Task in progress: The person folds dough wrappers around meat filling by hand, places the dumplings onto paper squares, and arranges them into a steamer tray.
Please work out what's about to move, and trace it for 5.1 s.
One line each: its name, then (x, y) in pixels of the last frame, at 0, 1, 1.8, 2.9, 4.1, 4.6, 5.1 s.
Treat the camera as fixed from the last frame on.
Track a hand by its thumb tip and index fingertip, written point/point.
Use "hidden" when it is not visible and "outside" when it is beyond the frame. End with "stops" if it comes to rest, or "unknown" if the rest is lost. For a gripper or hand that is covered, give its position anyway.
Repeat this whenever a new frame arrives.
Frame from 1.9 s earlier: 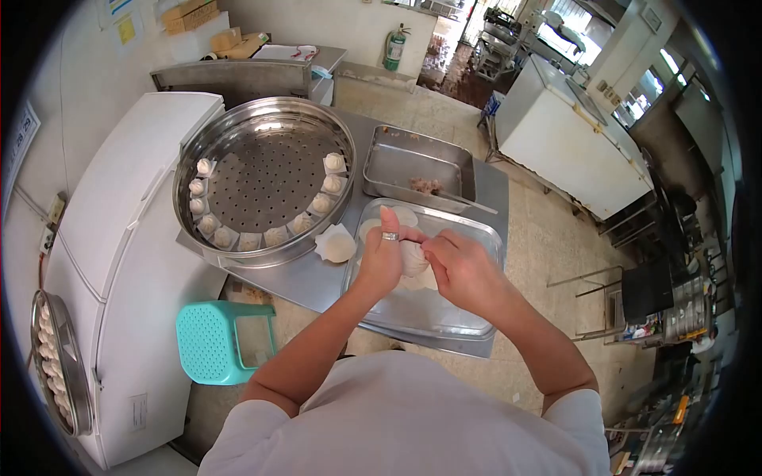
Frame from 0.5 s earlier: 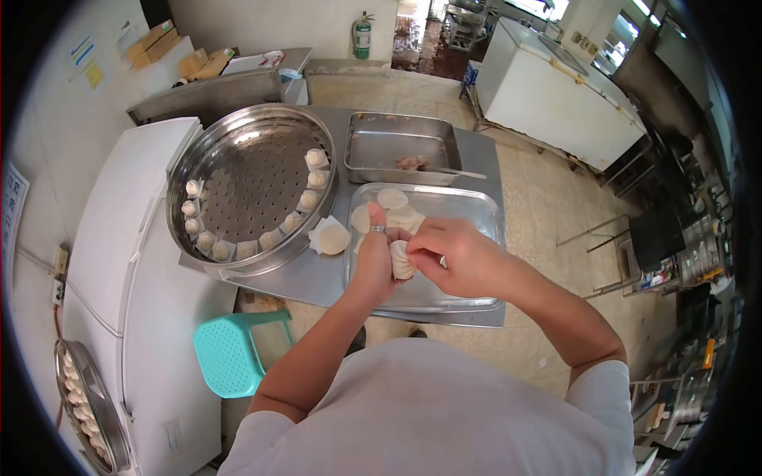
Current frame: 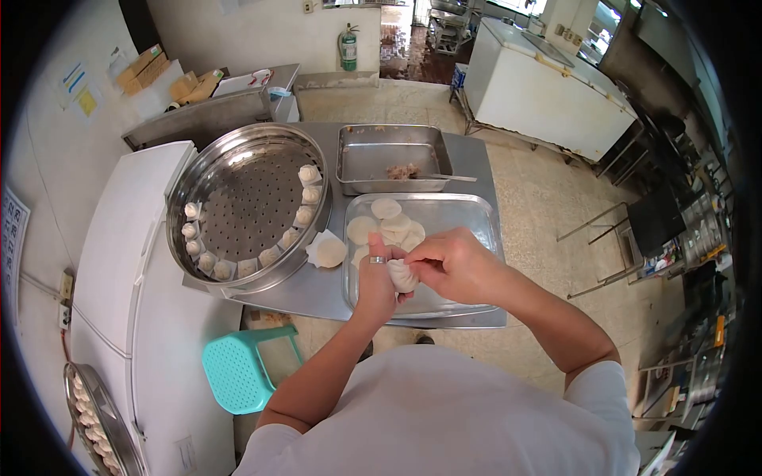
pleated dumpling: (402, 275) (394, 275) (367, 273) (403, 268) (407, 221) (425, 215) (445, 255)
left hand: (366, 232)/(410, 263) (362, 231)/(406, 264) (338, 231)/(379, 263) (373, 228)/(421, 242) (384, 209)/(415, 223) (360, 221)/(362, 221) (366, 230)/(355, 217)
right hand: (418, 266)/(416, 267) (407, 269)/(402, 263) (376, 265)/(378, 265) (409, 281)/(409, 252) (407, 210)/(400, 210) (429, 206)/(419, 206) (445, 249)/(440, 248)

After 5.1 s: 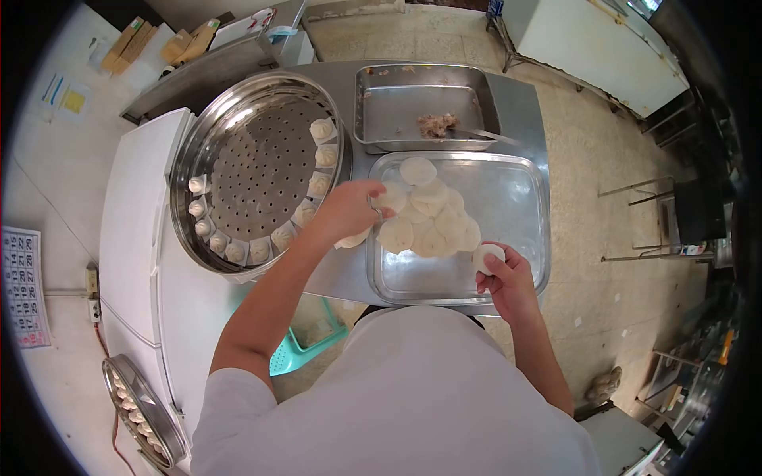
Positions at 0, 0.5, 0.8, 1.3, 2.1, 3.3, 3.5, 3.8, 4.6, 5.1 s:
round dough wrapper: (395, 234) (400, 252) (415, 217) stops
left hand: (392, 216)/(378, 195) (403, 249)/(394, 239) (407, 223)/(392, 218) (401, 257)/(389, 248) (390, 247)/(384, 235) (389, 241)/(384, 229) (388, 246)/(388, 231) (391, 248)/(388, 236) (407, 262)/(402, 247) (402, 253)/(396, 243)

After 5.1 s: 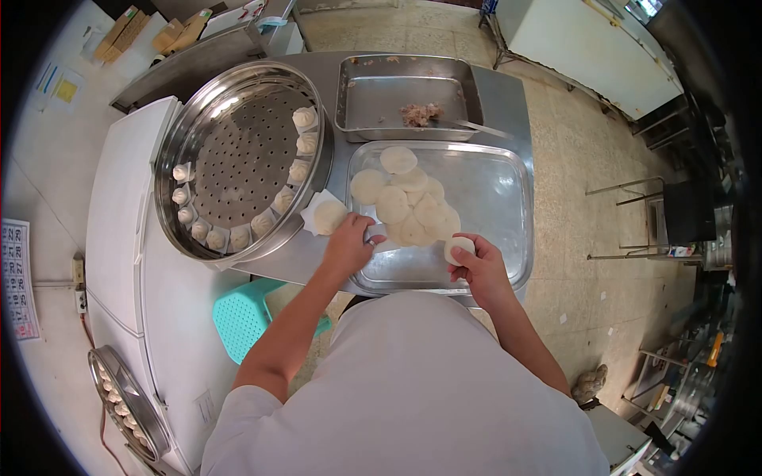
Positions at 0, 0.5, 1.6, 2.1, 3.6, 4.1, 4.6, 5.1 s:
pleated dumpling: (458, 250) (457, 252) (453, 254) (453, 253) (447, 251) (458, 249) (439, 269) (417, 266)
white paper square: (376, 233) (374, 236) (376, 236) (376, 235) (388, 244) (408, 253) (419, 260) (409, 258)
left hand: (379, 241)/(374, 231) (371, 237)/(362, 225) (376, 251)/(378, 248) (373, 250)/(377, 247) (376, 258)/(378, 240) (393, 257)/(395, 251) (410, 260)/(403, 252) (404, 261)/(401, 250)
right hand: (455, 247)/(452, 239) (454, 248)/(451, 240) (449, 250)/(447, 242) (449, 249)/(446, 242) (443, 248)/(441, 239) (456, 252)/(454, 235) (436, 278)/(439, 255) (421, 276)/(421, 255)

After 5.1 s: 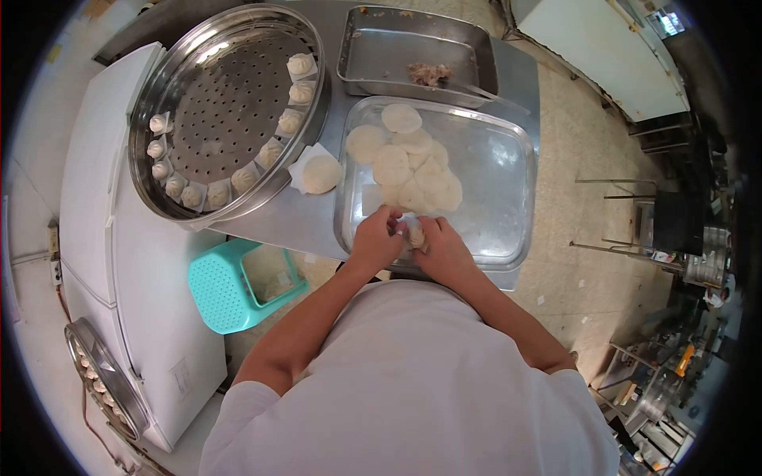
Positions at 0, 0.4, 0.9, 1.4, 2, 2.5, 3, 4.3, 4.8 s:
pleated dumpling: (416, 236) (417, 238) (423, 236) (424, 228) (418, 228) (439, 225) (476, 118) (385, 54) (344, 164)
white paper square: (406, 226) (410, 231) (417, 238) (415, 231) (399, 224) (410, 228) hidden (308, 167) (334, 180)
left hand: (400, 229)/(399, 217) (392, 251)/(412, 231) (382, 251)/(386, 237) (387, 244)/(383, 238) (388, 225)/(384, 218) (405, 237)/(393, 214) (401, 245)/(396, 236) (294, 169)/(302, 152) (317, 176)/(336, 156)
right hand: (419, 247)/(421, 225) (419, 248)/(419, 224) (442, 251)/(438, 221) (430, 238)/(424, 218) (421, 240)/(416, 219) (436, 227)/(435, 211) (478, 118)/(470, 105) (384, 48)/(370, 40) (340, 180)/(327, 150)

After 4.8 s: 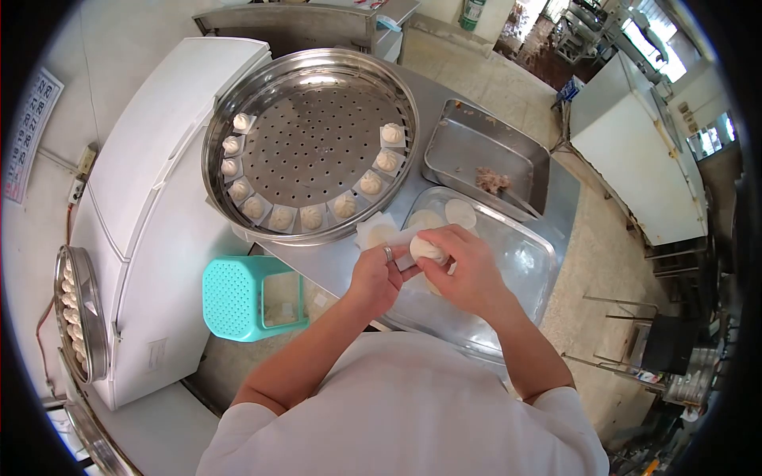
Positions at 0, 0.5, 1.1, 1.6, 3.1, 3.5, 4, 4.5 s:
pleated dumpling: (426, 249) (408, 254) (364, 198) (340, 141) (389, 113) stops
white paper square: (404, 253) (398, 264) (358, 207) (334, 144) (391, 118) (384, 115) stops
left hand: (399, 249)/(417, 237) (389, 242)/(411, 238) (341, 179)/(368, 185) (316, 128)/(323, 135) (385, 115)/(390, 98) (383, 109)/(384, 91) (447, 255)/(455, 236) (467, 266)/(460, 252)
right hand: (425, 262)/(423, 236) (406, 269)/(399, 241) (362, 204)/(355, 181) (341, 136)/(330, 123) (454, 271)/(468, 249) (473, 281)/(477, 281) (498, 276)/(500, 275) (514, 307)/(511, 304)

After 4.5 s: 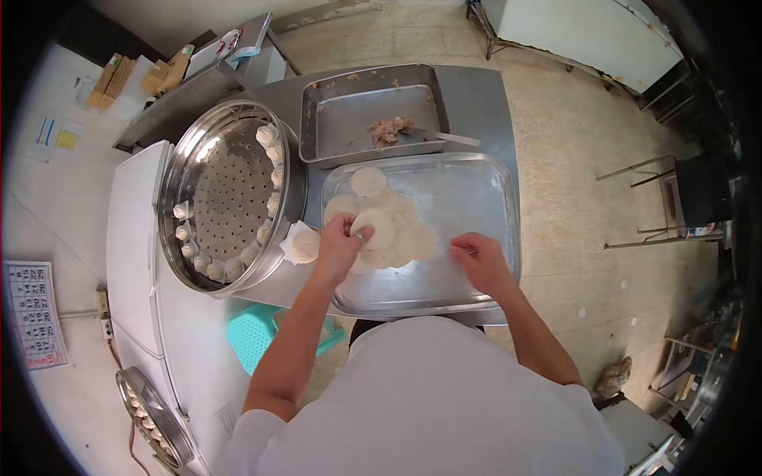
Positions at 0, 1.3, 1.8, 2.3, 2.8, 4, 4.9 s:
round dough wrapper: (373, 228) (368, 257) (369, 248) (372, 233) (359, 219) (324, 166) (318, 204)
metal filling spatula: (443, 136) (443, 136) (433, 137) (428, 129) (410, 143) (371, 180) (372, 153)
portion of minced meat filling: hidden hidden hidden hidden (372, 143) (329, 169) (319, 207)
left hand: (375, 234)/(367, 222) (352, 240)/(361, 239) (358, 239)/(365, 234) (359, 210)/(372, 214) (350, 195)/(365, 199) (297, 159)/(313, 148) (297, 188)/(309, 181)
right hand: (451, 250)/(450, 247) (368, 232)/(370, 238) (441, 148)/(437, 141) (430, 123)/(424, 121) (424, 133)/(414, 131) (395, 200)/(372, 175) (388, 135)/(374, 133)

